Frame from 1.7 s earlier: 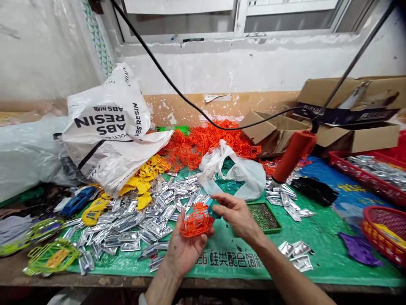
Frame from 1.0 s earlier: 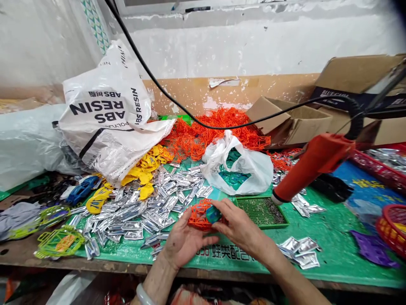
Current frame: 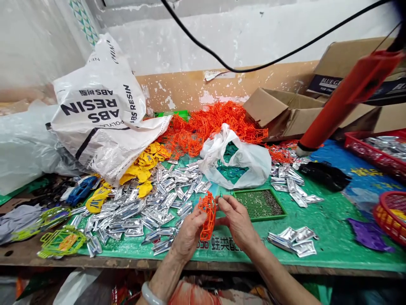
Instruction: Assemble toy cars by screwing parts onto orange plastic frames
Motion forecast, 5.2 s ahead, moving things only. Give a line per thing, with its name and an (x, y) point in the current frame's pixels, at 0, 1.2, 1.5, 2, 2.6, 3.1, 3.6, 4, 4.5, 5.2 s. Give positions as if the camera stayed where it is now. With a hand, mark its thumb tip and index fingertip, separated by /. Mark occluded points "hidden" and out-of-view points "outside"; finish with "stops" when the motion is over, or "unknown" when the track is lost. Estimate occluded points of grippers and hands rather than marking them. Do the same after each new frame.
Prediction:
orange plastic car frame: (207, 218) (217, 224) (209, 222) (200, 222) (204, 219) (203, 218) (203, 217) (207, 220) (206, 228) (200, 261)
teal plastic car part: hidden (209, 215) (205, 223) (203, 241) (210, 217) (210, 218) (211, 218) (217, 219) (214, 227) (212, 269)
left hand: (206, 212)/(215, 204) (196, 201)/(199, 201) (205, 208)/(210, 207) (205, 210)/(208, 209) (200, 204)/(203, 198) (199, 206)/(203, 199) (203, 209)/(202, 198) (205, 211)/(204, 201) (208, 218)/(206, 205) (210, 269)/(202, 235)
right hand: (219, 199)/(215, 201) (211, 223)/(208, 209) (209, 233)/(205, 214) (210, 250)/(202, 229) (211, 225)/(213, 214) (212, 226)/(212, 214) (211, 226)/(212, 213) (216, 226)/(217, 211) (213, 236)/(213, 218) (215, 277)/(211, 262)

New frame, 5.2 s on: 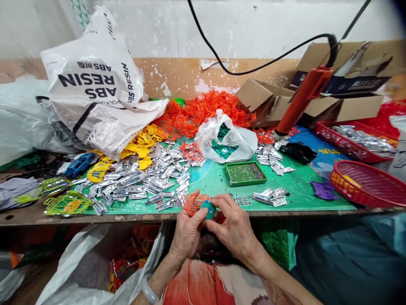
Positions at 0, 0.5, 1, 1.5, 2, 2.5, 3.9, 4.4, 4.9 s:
orange plastic car frame: (198, 206) (197, 206) (200, 203) (201, 202) (204, 201) (204, 196) (211, 202) (217, 202) (222, 197)
teal plastic car part: (207, 210) (205, 209) (208, 206) (209, 204) (213, 199) (211, 199) (211, 200) (217, 201) (222, 197)
red electric screwdriver: (303, 101) (303, 101) (303, 101) (303, 101) (303, 101) (303, 101) (303, 101) (303, 101) (281, 105)
left hand: (206, 207)/(199, 190) (198, 202)/(197, 189) (201, 197)/(202, 188) (201, 197)/(201, 187) (206, 196)/(208, 191) (204, 194)/(204, 192) (216, 197)/(207, 194) (221, 200)/(213, 194) (227, 195)/(223, 190)
right hand: (210, 216)/(207, 205) (205, 215)/(205, 202) (207, 212)/(206, 200) (207, 213)/(205, 201) (211, 210)/(208, 196) (211, 206)/(210, 194) (304, 145)/(348, 132) (282, 114)/(290, 98) (264, 108)/(267, 101)

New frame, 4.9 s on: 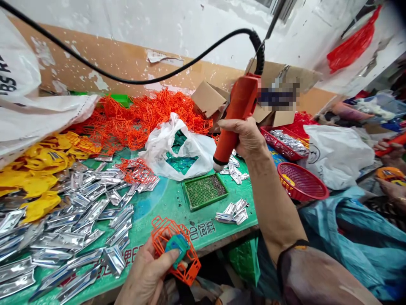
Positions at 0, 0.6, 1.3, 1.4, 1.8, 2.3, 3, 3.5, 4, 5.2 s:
orange plastic car frame: (176, 250) (179, 244) (183, 241) stops
teal plastic car part: (178, 248) (182, 242) (186, 239) (186, 238) (185, 238) (185, 236) (183, 236) (183, 236) stops
red electric screwdriver: (236, 120) (232, 144) (241, 148) (241, 149) (242, 150) (245, 147) (220, 177) (216, 180) (224, 182) (260, 152)
left hand: (184, 246)/(180, 233) (187, 238)/(182, 225) (191, 236)/(185, 224) (191, 236)/(185, 225) (189, 234)/(186, 223) (189, 233)/(187, 224) (189, 235)/(186, 224) (188, 236)/(187, 223) (188, 240)/(188, 229) (182, 231)/(181, 224)
right hand: (219, 122)/(221, 114) (213, 160)/(216, 154) (219, 163)/(223, 150) (219, 163)/(223, 151) (219, 163)/(223, 155) (224, 161)/(228, 154) (199, 199)/(209, 160) (191, 206)/(202, 167) (188, 213)/(199, 178) (227, 174)/(235, 169)

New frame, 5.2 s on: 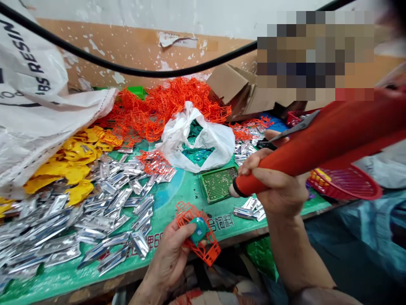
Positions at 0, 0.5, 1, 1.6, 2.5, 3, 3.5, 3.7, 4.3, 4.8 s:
orange plastic car frame: (199, 232) (200, 234) (199, 231) (198, 225) (197, 226) (196, 226) (194, 227) (196, 224) (195, 220) (195, 220)
teal plastic car part: (199, 230) (200, 232) (200, 229) (199, 222) (196, 221) (194, 221) (193, 222) (196, 220) stops
red electric screwdriver: (320, 142) (294, 143) (283, 143) (288, 138) (285, 165) (284, 167) (290, 167) (302, 161) (285, 139) (278, 144)
left hand: (200, 224)/(198, 216) (203, 223)/(197, 217) (199, 219)/(194, 214) (203, 220)/(195, 208) (198, 219)/(198, 211) (197, 219)/(194, 210) (197, 218)/(192, 210) stops
right hand: (253, 168)/(263, 162) (253, 156)/(257, 156) (245, 157)/(249, 156) (248, 154)/(253, 155) (228, 193)/(240, 151) (226, 197)/(232, 164) (224, 201)/(232, 166) (233, 194)/(238, 168) (246, 154)/(251, 158) (241, 160)/(247, 157)

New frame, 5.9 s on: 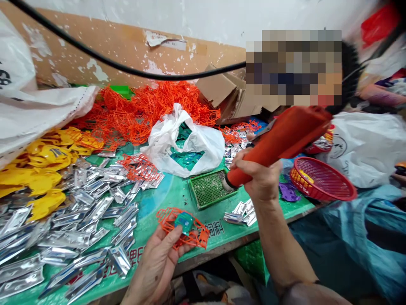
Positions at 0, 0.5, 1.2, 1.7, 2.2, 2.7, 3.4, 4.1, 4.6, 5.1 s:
orange plastic car frame: (184, 228) (186, 229) (185, 230) (184, 231) (184, 230) (184, 234) (179, 234) (176, 236) (173, 242) (171, 238)
teal plastic car part: (185, 223) (186, 222) (184, 223) (185, 223) (184, 223) (183, 225) (178, 227) (176, 233) (175, 237) (172, 236)
red electric screwdriver: (279, 142) (254, 182) (247, 181) (242, 184) (244, 186) (272, 186) (289, 140) (275, 120) (265, 93) (265, 93)
left hand: (186, 223)/(182, 212) (184, 223)/(184, 214) (185, 223)/(183, 213) (183, 224)/(184, 217) (185, 225)/(186, 216) (185, 226)/(184, 218) (177, 229)/(176, 217) (172, 226)/(174, 211) (172, 229)/(171, 212) (169, 228)/(168, 213)
right hand: (239, 160)/(245, 161) (215, 212)/(223, 159) (209, 209)/(217, 164) (210, 211)/(218, 173) (209, 215)/(216, 172) (206, 225)/(206, 182) (234, 169)/(243, 159) (240, 142)/(252, 132) (255, 165)/(285, 139) (240, 217)/(236, 212)

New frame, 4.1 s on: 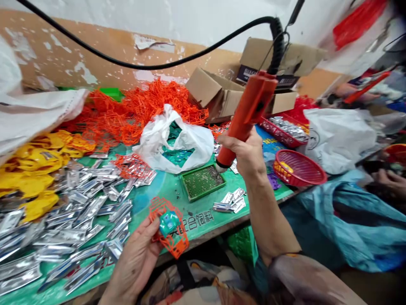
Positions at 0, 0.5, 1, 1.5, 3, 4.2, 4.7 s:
orange plastic car frame: (169, 226) (167, 232) (165, 227) (168, 226) (168, 222) (177, 224) (179, 217)
teal plastic car part: (169, 224) (168, 227) (165, 225) (167, 231) hidden hidden hidden
red electric screwdriver: (246, 117) (237, 95) stops
silver toy car trim piece: hidden (223, 207) (223, 206) (220, 208) (174, 227) (186, 245) hidden
left hand: (165, 217)/(167, 204) (165, 219)/(164, 206) (162, 218)/(161, 206) (159, 225)/(159, 215) (169, 230)/(176, 223) (172, 252)/(184, 241) (173, 247)/(173, 228)
right hand: (221, 137)/(232, 129) (235, 157)/(258, 133) (229, 206)/(225, 203) (227, 210)/(222, 209) (178, 227)/(173, 217) (190, 246)/(185, 245) (196, 232)/(186, 231)

